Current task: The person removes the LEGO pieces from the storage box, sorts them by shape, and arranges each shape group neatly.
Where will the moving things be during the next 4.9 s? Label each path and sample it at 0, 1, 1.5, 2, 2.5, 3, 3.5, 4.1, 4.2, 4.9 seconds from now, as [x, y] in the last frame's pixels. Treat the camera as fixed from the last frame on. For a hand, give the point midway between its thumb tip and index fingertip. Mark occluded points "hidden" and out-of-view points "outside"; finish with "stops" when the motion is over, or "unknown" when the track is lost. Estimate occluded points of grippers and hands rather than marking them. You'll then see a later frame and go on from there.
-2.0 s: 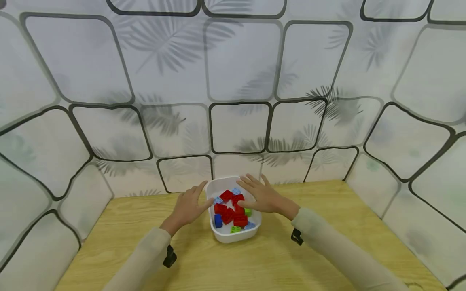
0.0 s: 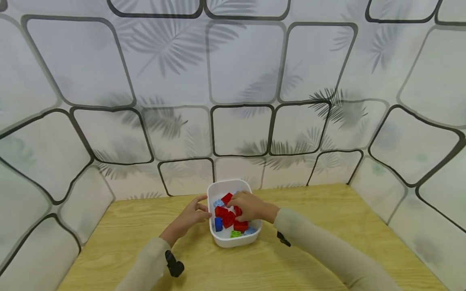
red LEGO brick: [229, 220] [228, 218] [228, 216] [234, 209] [242, 195] [257, 188] [268, 193] [274, 206] [275, 207] [268, 204]
right hand: [232, 213] [231, 216] [229, 216] [231, 210] [240, 196] [254, 189] [265, 192] [272, 205] [272, 206] [267, 203]

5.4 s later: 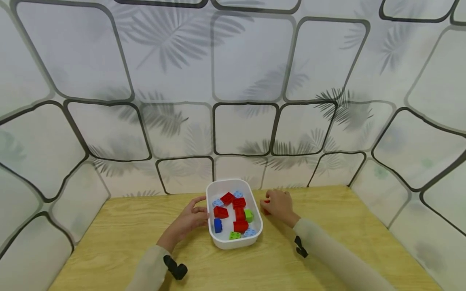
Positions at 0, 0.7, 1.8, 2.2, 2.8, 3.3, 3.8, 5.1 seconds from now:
right hand: [264, 201] [261, 195] [240, 205] [239, 212] [238, 214] stops

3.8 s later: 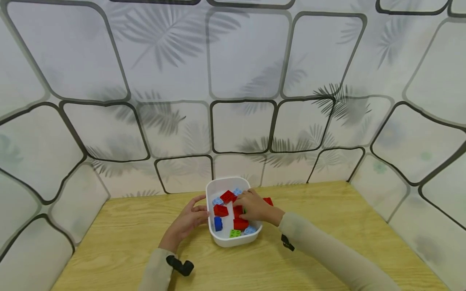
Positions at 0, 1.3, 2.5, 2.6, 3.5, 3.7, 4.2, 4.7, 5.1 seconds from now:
red LEGO brick: [238, 211] [237, 211] [241, 196] [243, 194] [272, 192] [277, 195] [280, 200] [278, 202] [277, 203]
right hand: [236, 212] [236, 213] [240, 199] [241, 196] [271, 194] [276, 197] [278, 201] stops

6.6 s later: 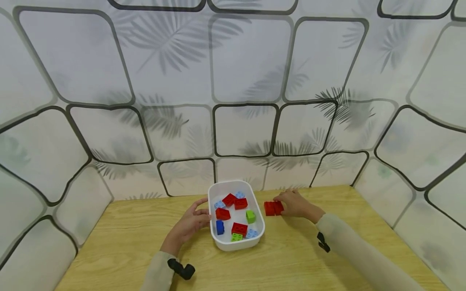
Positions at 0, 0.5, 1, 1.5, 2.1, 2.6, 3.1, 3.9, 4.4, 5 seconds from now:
right hand: [277, 207] [276, 206] [272, 202] [258, 201] [243, 218] [238, 228] [236, 230] [235, 229] [231, 229] [232, 227]

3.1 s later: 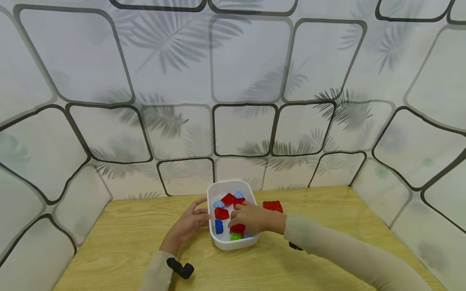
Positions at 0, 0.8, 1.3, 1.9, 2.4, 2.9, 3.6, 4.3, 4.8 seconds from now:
red LEGO brick: [237, 229] [235, 227] [233, 227] [235, 225] [235, 225] [235, 225] [238, 219] [256, 197] [284, 195]
right hand: [235, 229] [233, 229] [230, 229] [231, 226] [231, 226] [231, 227] [236, 220] [258, 198] [286, 195]

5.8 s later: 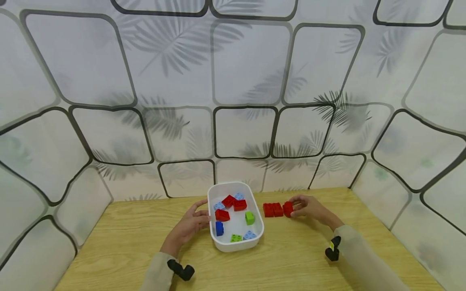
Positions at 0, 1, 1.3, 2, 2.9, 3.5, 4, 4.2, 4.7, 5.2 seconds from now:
right hand: [289, 207] [290, 209] [289, 210] [289, 210] [288, 209] [285, 205] [258, 195] [247, 199] [230, 215] [224, 218]

